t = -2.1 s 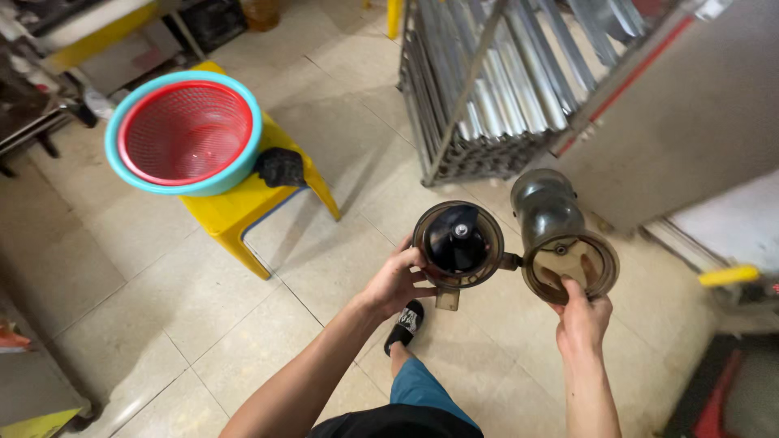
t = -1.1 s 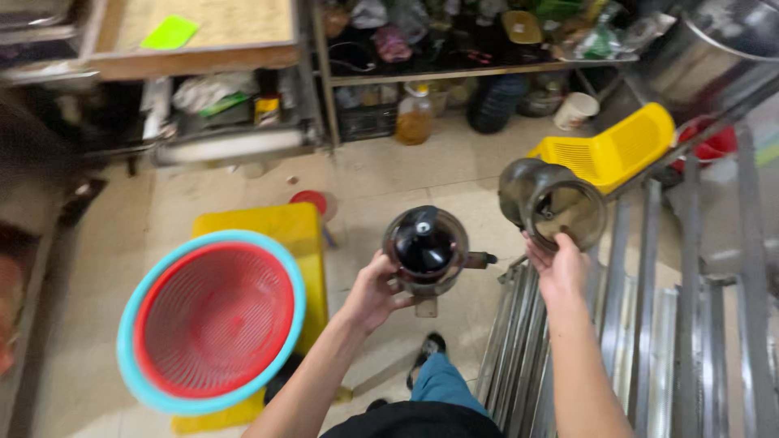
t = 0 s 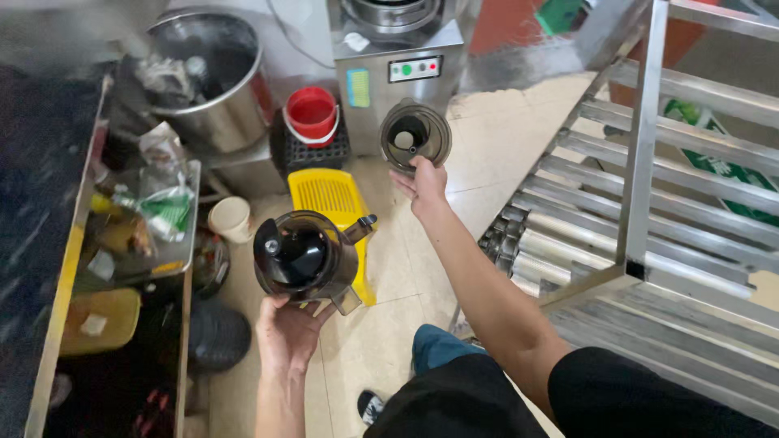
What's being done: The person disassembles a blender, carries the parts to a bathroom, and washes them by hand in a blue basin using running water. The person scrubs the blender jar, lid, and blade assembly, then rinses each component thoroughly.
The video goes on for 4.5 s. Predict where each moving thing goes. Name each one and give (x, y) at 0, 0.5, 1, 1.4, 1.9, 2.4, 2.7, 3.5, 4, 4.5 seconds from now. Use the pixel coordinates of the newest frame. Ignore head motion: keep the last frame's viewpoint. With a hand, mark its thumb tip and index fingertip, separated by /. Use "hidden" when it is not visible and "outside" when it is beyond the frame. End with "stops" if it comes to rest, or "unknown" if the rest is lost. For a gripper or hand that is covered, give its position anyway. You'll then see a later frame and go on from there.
smoky juicer bowl with black auger: (304, 257) (384, 110) outside outside outside outside outside outside outside outside
smoky plastic lid with feed chute: (415, 136) (500, 42) outside outside (743, 1) outside outside outside outside outside
red-brown door with glass panel: hidden (719, 11) (719, 11) (719, 11) outside outside outside outside stops
left hand: (286, 295)/(299, 277) (361, 125)/(372, 121) outside outside outside outside outside outside outside outside
right hand: (414, 162)/(414, 156) (496, 55)/(509, 53) outside outside outside outside outside outside outside outside

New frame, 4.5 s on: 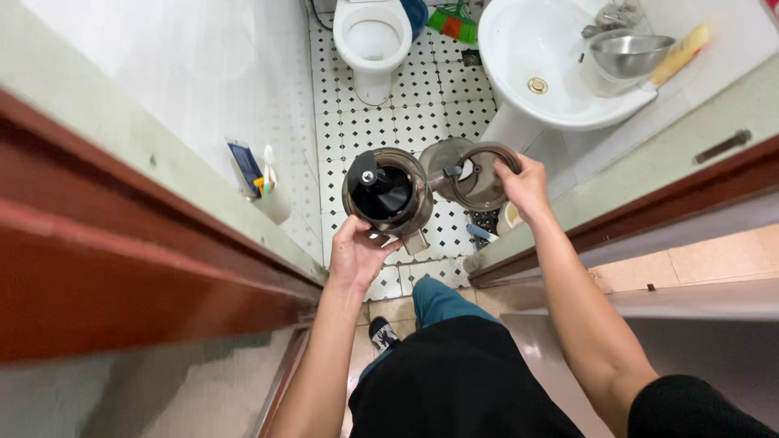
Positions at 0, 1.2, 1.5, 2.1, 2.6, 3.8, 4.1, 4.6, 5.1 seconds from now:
smoky juicer bowl with black auger: (388, 193) (407, 32) (401, 4) outside outside outside outside (473, 1) (452, 78)
smoky plastic lid with feed chute: (470, 174) (394, 13) outside outside outside outside outside (444, 2) (436, 73)
white toilet lid and seat: hidden outside outside outside outside (370, 79) (363, 66) stops
left hand: (365, 223)/(372, 215) (381, 23)/(373, 18) outside outside outside outside outside (457, 3)/(457, 12) (448, 72)/(444, 84)
right hand: (497, 162)/(495, 156) outside/(412, 13) outside outside outside (396, 56)/(385, 31) (419, 43)/(428, 36) (474, 94)/(469, 99) (436, 9)/(437, 14)

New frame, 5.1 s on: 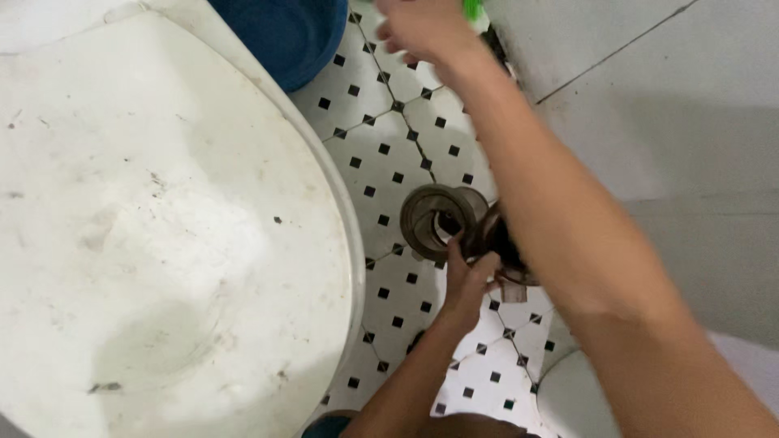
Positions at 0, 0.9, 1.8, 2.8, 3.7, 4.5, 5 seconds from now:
smoky juicer bowl with black auger: (502, 243) (526, 307) (622, 363) (573, 296) (578, 286) (589, 306) (586, 314)
smoky plastic lid with feed chute: (442, 221) (460, 247) (541, 270) (530, 219) (512, 203) (501, 219) (543, 245)
blue plastic basin: (286, 27) (400, 51) (519, 216) (537, 247) stops
left hand: (498, 252)/(466, 232) (495, 295)/(469, 263) (549, 323)/(550, 312) (546, 285)/(529, 235) (533, 258)/(511, 219) (493, 251)/(478, 228) (536, 270)/(522, 247)
right hand: (384, 5)/(385, 12) (471, 70)/(461, 79) (545, 302)/(533, 300) (576, 319)/(584, 296) (580, 322)/(600, 294) (575, 317)/(591, 313) (558, 318)/(550, 315)

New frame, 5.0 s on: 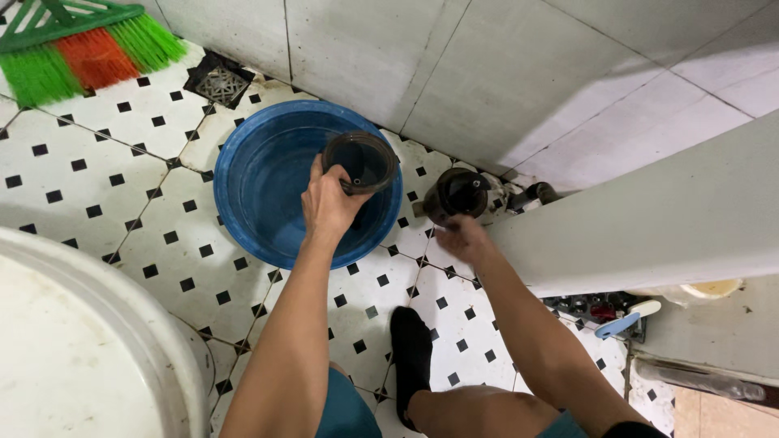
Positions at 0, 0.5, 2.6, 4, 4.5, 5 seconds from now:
smoky plastic lid with feed chute: (359, 167) (364, 180) (386, 187) (360, 149) (386, 157) (357, 161)
blue plastic basin: (307, 184) (346, 198) (358, 191) stops
left hand: (372, 190)/(347, 182) (375, 184)/(352, 168) (401, 183)/(376, 171) (350, 129)/(363, 146) (361, 152)/(387, 192) (344, 148)/(370, 164)
right hand: (449, 218)/(444, 221) (423, 219)/(422, 224) unknown

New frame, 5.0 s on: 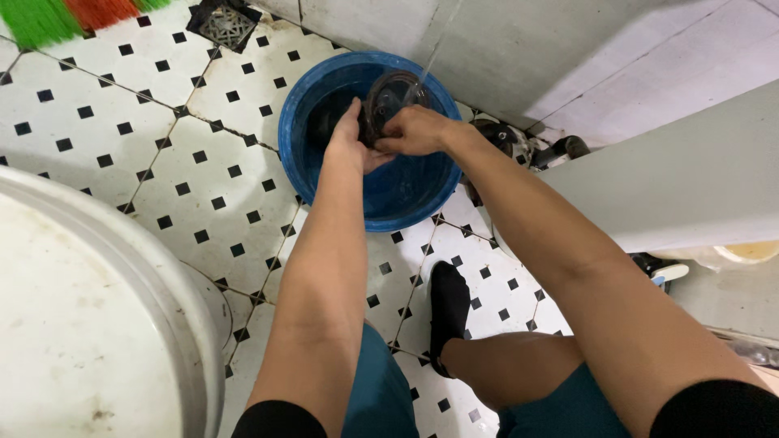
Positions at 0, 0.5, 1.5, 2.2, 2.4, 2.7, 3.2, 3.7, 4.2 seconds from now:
smoky plastic lid with feed chute: (371, 112) (363, 106) (389, 108) (401, 118) (408, 104) (392, 82) (396, 80) (398, 74) (400, 88)
left hand: (357, 97)/(385, 116) (367, 89)/(396, 119) (398, 76)/(381, 110) (388, 90)/(394, 95) (394, 59)/(410, 66) (398, 38)/(395, 54) (392, 54)/(364, 67) (391, 58)/(374, 59) (389, 65)/(382, 60)
right hand: (380, 144)/(390, 143) (385, 88)/(387, 102) (405, 96)/(402, 97) (410, 46)/(393, 63) (397, 41)/(390, 63) (404, 42)/(415, 63) (395, 105)/(398, 88) (398, 105)/(400, 94) (394, 115)/(401, 109)

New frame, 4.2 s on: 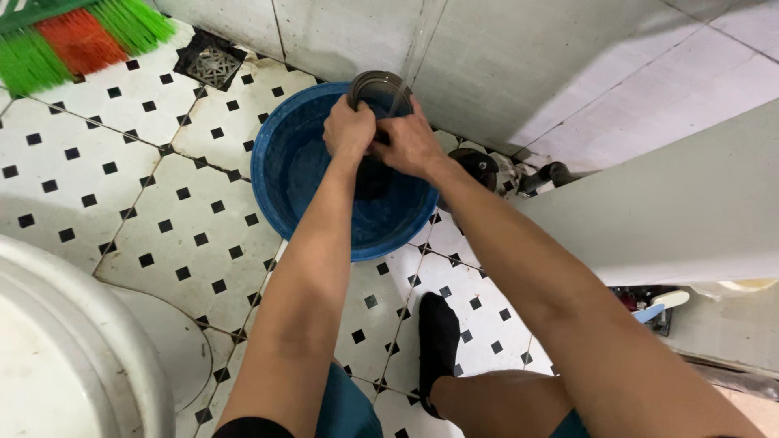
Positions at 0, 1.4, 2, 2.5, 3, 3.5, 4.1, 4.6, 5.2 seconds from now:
smoky plastic lid with feed chute: (377, 122) (350, 121) (363, 126) (364, 161) (363, 161) (333, 122) (315, 74) (311, 113) (320, 121)
left hand: (364, 100)/(359, 95) (345, 106)/(305, 126) (351, 102)/(345, 96) (346, 94)/(353, 124) (364, 90)/(354, 130) (340, 60)/(335, 82) (295, 82)/(320, 93) (307, 86)/(311, 124) (313, 91)/(327, 134)
right hand: (371, 148)/(379, 141) (373, 164)/(365, 148) (361, 145)/(368, 133) (379, 163)/(373, 143) (388, 130)/(382, 103) (383, 117)/(385, 106) (368, 98)/(354, 108) (380, 114)/(393, 98) (378, 123)/(394, 105)

